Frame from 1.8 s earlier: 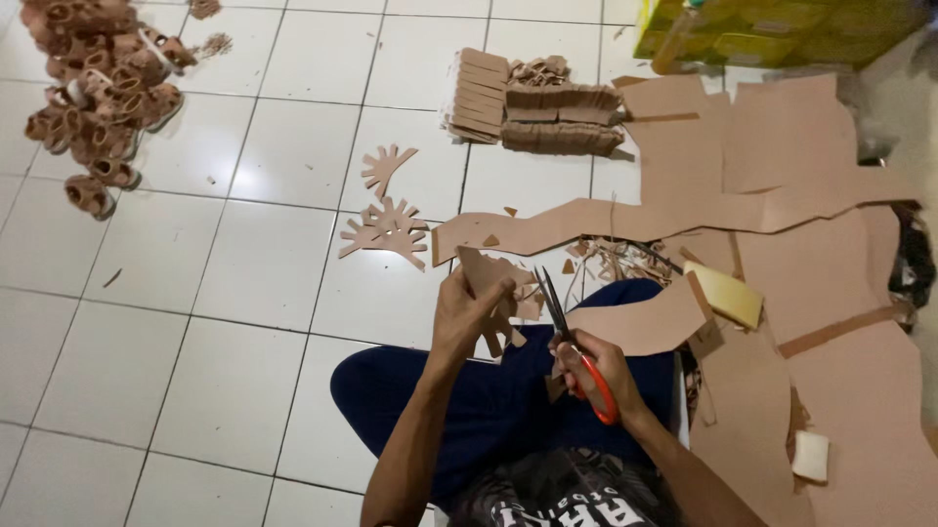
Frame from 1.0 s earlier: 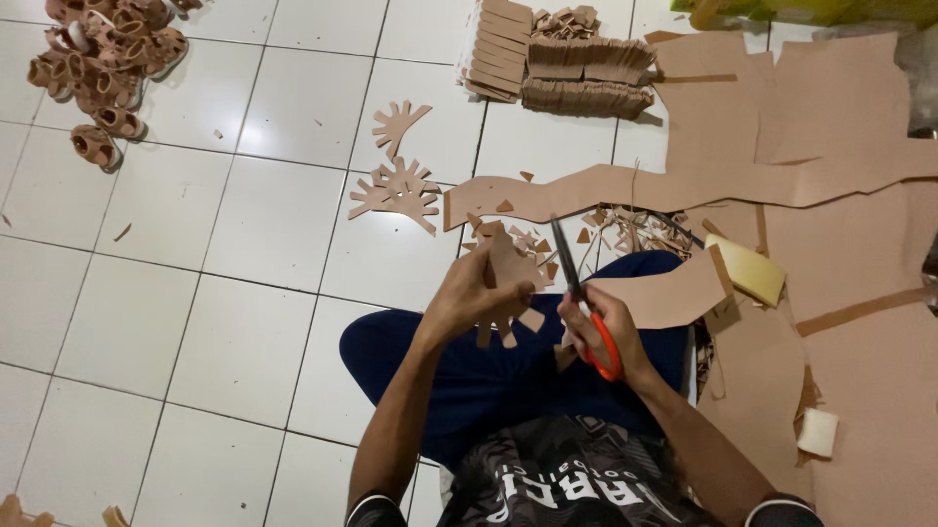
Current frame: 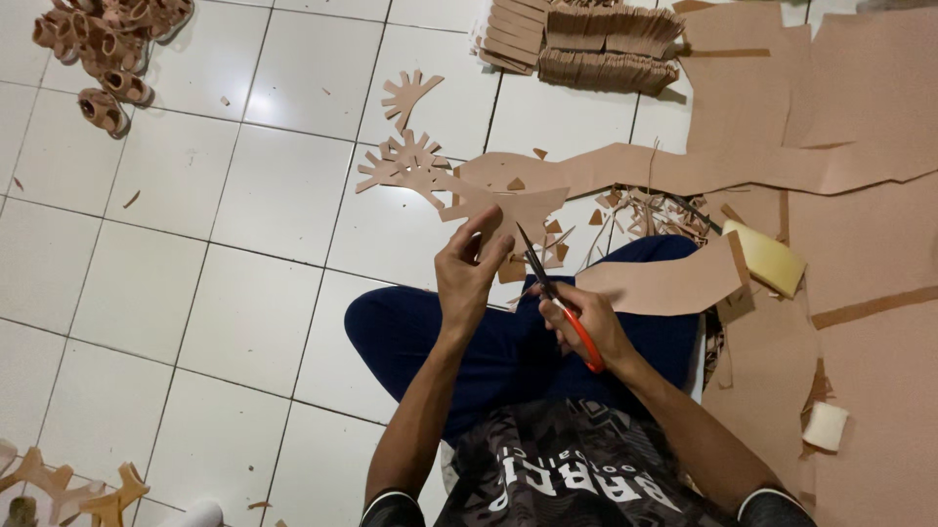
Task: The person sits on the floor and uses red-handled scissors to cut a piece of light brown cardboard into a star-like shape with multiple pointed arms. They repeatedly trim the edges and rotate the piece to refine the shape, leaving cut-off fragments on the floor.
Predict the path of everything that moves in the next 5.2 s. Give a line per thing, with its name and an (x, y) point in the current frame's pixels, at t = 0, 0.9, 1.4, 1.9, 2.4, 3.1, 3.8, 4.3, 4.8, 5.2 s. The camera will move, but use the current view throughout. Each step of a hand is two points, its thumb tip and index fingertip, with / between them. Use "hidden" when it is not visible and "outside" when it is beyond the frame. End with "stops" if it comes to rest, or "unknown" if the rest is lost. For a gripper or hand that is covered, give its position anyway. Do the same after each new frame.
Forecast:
red-handled scissors: (558, 302) (559, 303) (567, 302) (569, 297) (573, 296) (581, 300) (615, 264) (590, 268) (565, 297) (569, 298)
star-like cardboard cutout: (513, 212) (501, 227) (520, 253) (532, 255) (535, 265) (556, 268) (558, 287) (523, 231) (510, 225) (513, 227)
left hand: (509, 239)/(493, 209) (487, 237)/(422, 198) (509, 263)/(490, 227) (510, 257)/(462, 223) (524, 251)/(518, 237) (532, 260)/(522, 263) (546, 276)/(538, 257) (530, 247)/(515, 226) (527, 251)/(509, 227) (531, 255)/(509, 228)
right hand: (543, 303)/(534, 296) (541, 310)/(538, 313) (549, 305)/(551, 323) (562, 302)/(563, 320) (564, 306)/(577, 332) (573, 285)/(566, 319) (586, 269)/(579, 261) (564, 274)/(563, 262) (550, 299)/(543, 295) (551, 300)/(557, 318)

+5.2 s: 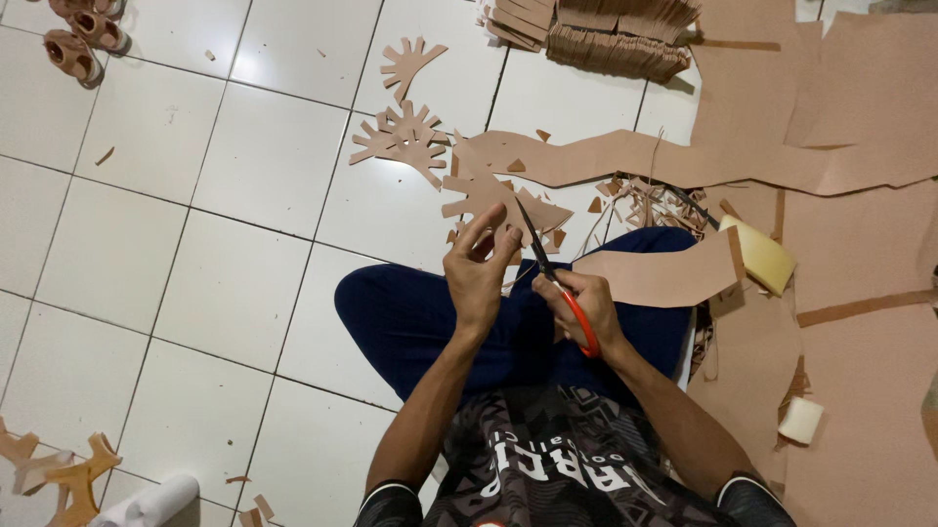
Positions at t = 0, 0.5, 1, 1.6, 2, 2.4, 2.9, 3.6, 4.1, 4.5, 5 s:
red-handled scissors: (555, 281) (563, 288) (561, 283) (570, 290) (567, 296) (569, 302) (552, 283) (642, 320) (662, 362) (622, 393) (596, 294)
star-like cardboard cutout: (503, 203) (512, 234) (518, 243) (538, 258) (544, 262) (554, 263) (487, 164) (398, 139) stops
wide wavy cardboard piece: (663, 274) (663, 274) (663, 274) (663, 274) (663, 274) (663, 274) (663, 274) (663, 274) (698, 293) (642, 281) (598, 194)
left hand: (520, 233)/(499, 204) (512, 239)/(455, 188) (503, 246)/(488, 214) (512, 271)/(514, 258) (527, 245)/(521, 223) (533, 249)/(520, 222) (458, 185)/(427, 157) (608, 291)/(613, 300) (648, 271)/(651, 275) (576, 264)/(579, 275) (537, 216)/(543, 231)
right hand: (537, 282)/(541, 301) (544, 287)/(537, 298) (552, 287)/(539, 302) (563, 273)/(552, 292) (556, 285)/(554, 307) (552, 281)/(544, 305) (542, 283)/(537, 299) (636, 311)/(613, 323) (649, 354)/(635, 360) (612, 391)/(597, 392) (586, 290)/(568, 299)

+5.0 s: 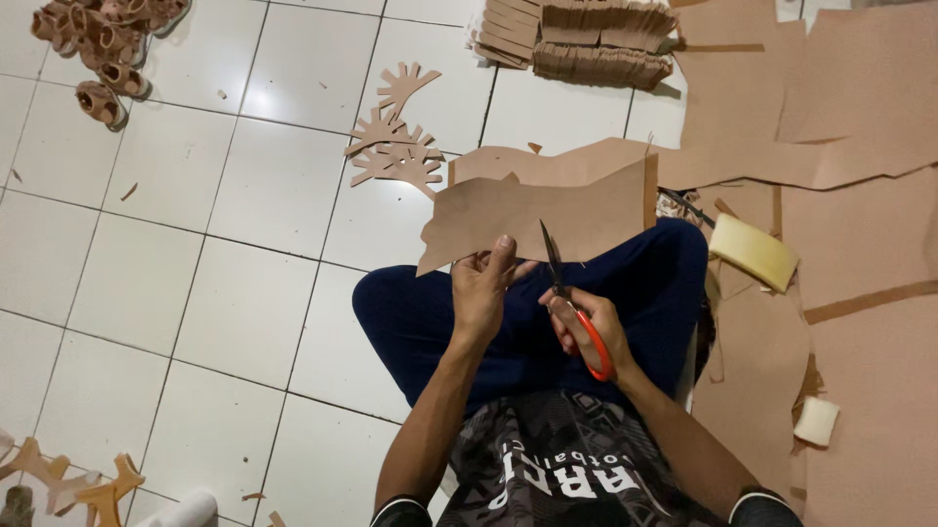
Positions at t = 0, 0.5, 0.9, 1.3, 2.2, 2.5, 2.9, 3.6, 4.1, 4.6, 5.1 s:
red-handled scissors: (566, 302) (559, 293) (564, 301) (563, 297) (559, 292) (555, 297) (555, 307) (561, 281) (552, 275) stops
wide wavy cardboard piece: (535, 218) (515, 216) (509, 225) (525, 247) (526, 242) (503, 248) (492, 260) (460, 198) (471, 181) (467, 185) (487, 197)
left hand: (507, 236)/(514, 248) (493, 230)/(500, 232) (469, 225)/(471, 222) (487, 248)/(492, 236) (499, 253)/(502, 239) (477, 246)/(481, 240) (473, 258)/(474, 257) (468, 222)/(469, 221) (486, 211)/(482, 208) (483, 216)/(480, 212) (500, 228)/(497, 222)
right hand: (554, 298)/(543, 307) (545, 296)/(554, 319) (552, 305)/(555, 320) (546, 301)/(531, 304) (549, 291)/(537, 305) (548, 301)/(541, 317) (544, 313)/(552, 332) (545, 281)/(550, 300) (532, 277)/(527, 272) (530, 277)/(534, 288) (531, 271)/(527, 275)

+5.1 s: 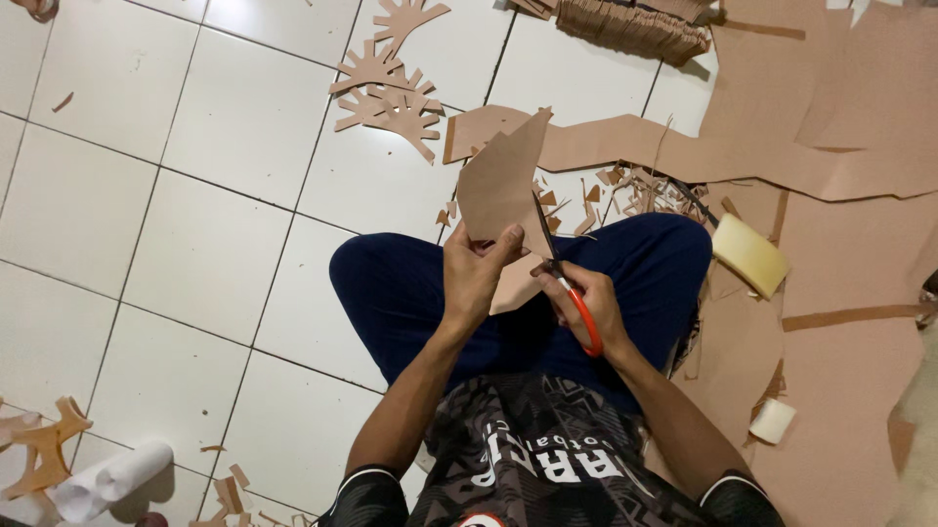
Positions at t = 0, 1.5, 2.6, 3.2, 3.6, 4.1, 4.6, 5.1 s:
red-handled scissors: (563, 278) (566, 298) (571, 301) (547, 289) (542, 279) (545, 282) (556, 278) (569, 289)
wide wavy cardboard piece: (503, 186) (518, 245) (542, 282) (461, 156) (497, 161) (498, 165) (519, 193) (530, 206)
left hand: (516, 227)/(511, 217) (518, 241)/(491, 193) (540, 260)/(537, 222) (468, 197)/(462, 180) (498, 221)/(483, 183) (504, 226)/(489, 188) (524, 246)/(507, 210) (504, 196)/(487, 149)
right hand: (542, 278)/(535, 279) (550, 294)/(560, 325) (547, 303)/(547, 308) (533, 288)/(532, 300) (526, 282)/(519, 277) (527, 283)/(529, 297) (538, 282)/(527, 282) (558, 296)/(541, 299)

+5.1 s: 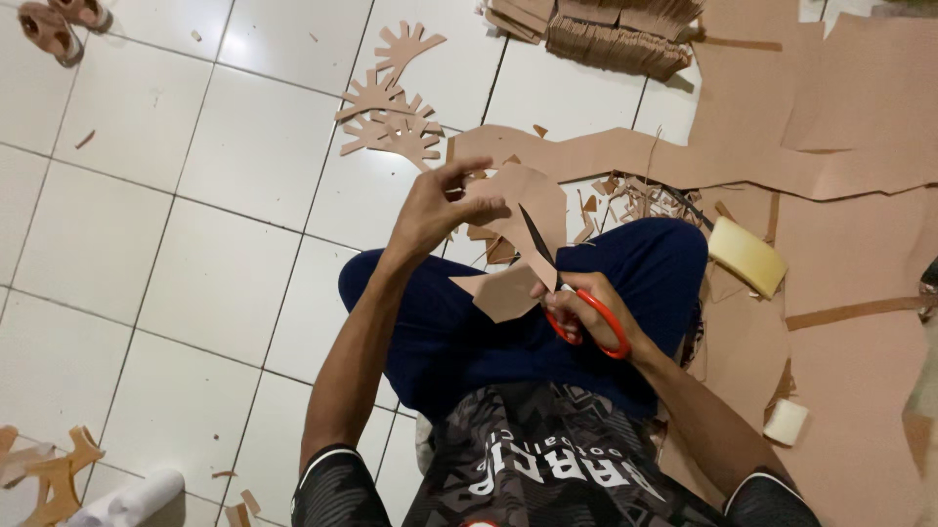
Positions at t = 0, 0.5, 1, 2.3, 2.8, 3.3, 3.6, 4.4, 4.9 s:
red-handled scissors: (564, 287) (567, 267) (563, 264) (586, 234) (542, 281) (544, 279) (546, 284) (553, 281) (558, 287)
wide wavy cardboard piece: (522, 208) (513, 210) (515, 221) (530, 199) (500, 172) (501, 176) (499, 178) (510, 210) (509, 231)
left hand: (496, 199)/(479, 157) (489, 213)/(487, 197) (492, 237)/(480, 228) (531, 237)/(522, 213) (497, 222)/(482, 189) (501, 229)/(487, 194) (492, 221)/(468, 179) (510, 246)/(499, 234) (483, 226)/(477, 202)
right hand: (554, 294)/(538, 299) (560, 279)/(543, 286) (556, 271)/(539, 278) (546, 238)/(553, 229) (529, 285)/(520, 273) (528, 282)/(526, 284) (527, 289)/(531, 298) (542, 288)/(524, 293) (553, 296)/(534, 308)

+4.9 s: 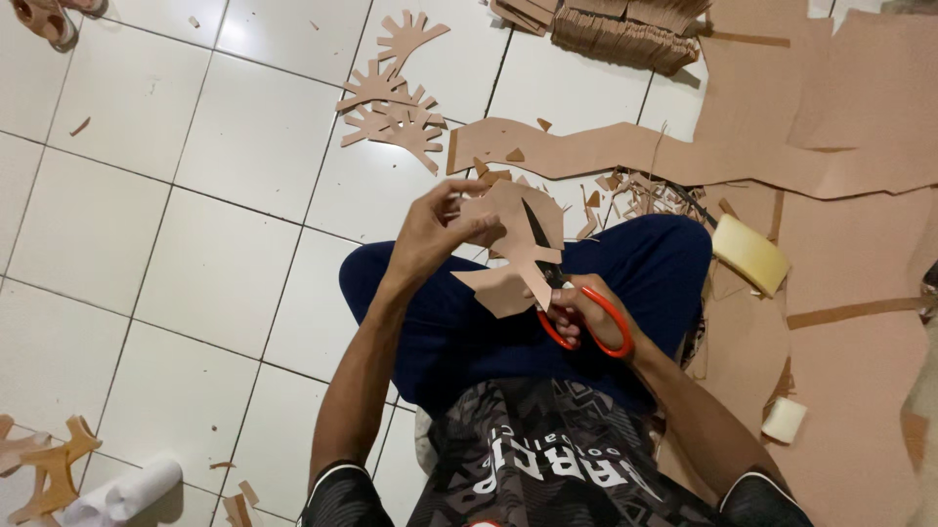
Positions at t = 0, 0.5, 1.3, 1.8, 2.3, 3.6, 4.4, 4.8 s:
red-handled scissors: (563, 284) (565, 278) (560, 268) (578, 241) (551, 274) (542, 295) (547, 293) (549, 292)
wide wavy cardboard piece: (514, 225) (520, 232) (529, 232) (504, 230) (479, 216) (494, 201) (517, 226) (511, 228)
left hand: (489, 220)/(482, 196) (495, 243)/(487, 244) (507, 248)/(497, 252) (516, 245)/(516, 243) (502, 234)/(505, 227) (483, 236)/(479, 204) (502, 251)/(504, 223) (501, 256)/(502, 236)
right hand: (559, 293)/(538, 305) (557, 280)/(531, 286) (551, 262)/(544, 288) (539, 248)/(549, 230) (537, 272)/(525, 280) (526, 300)/(521, 296) (531, 298)/(522, 306) (536, 296)/(532, 316)

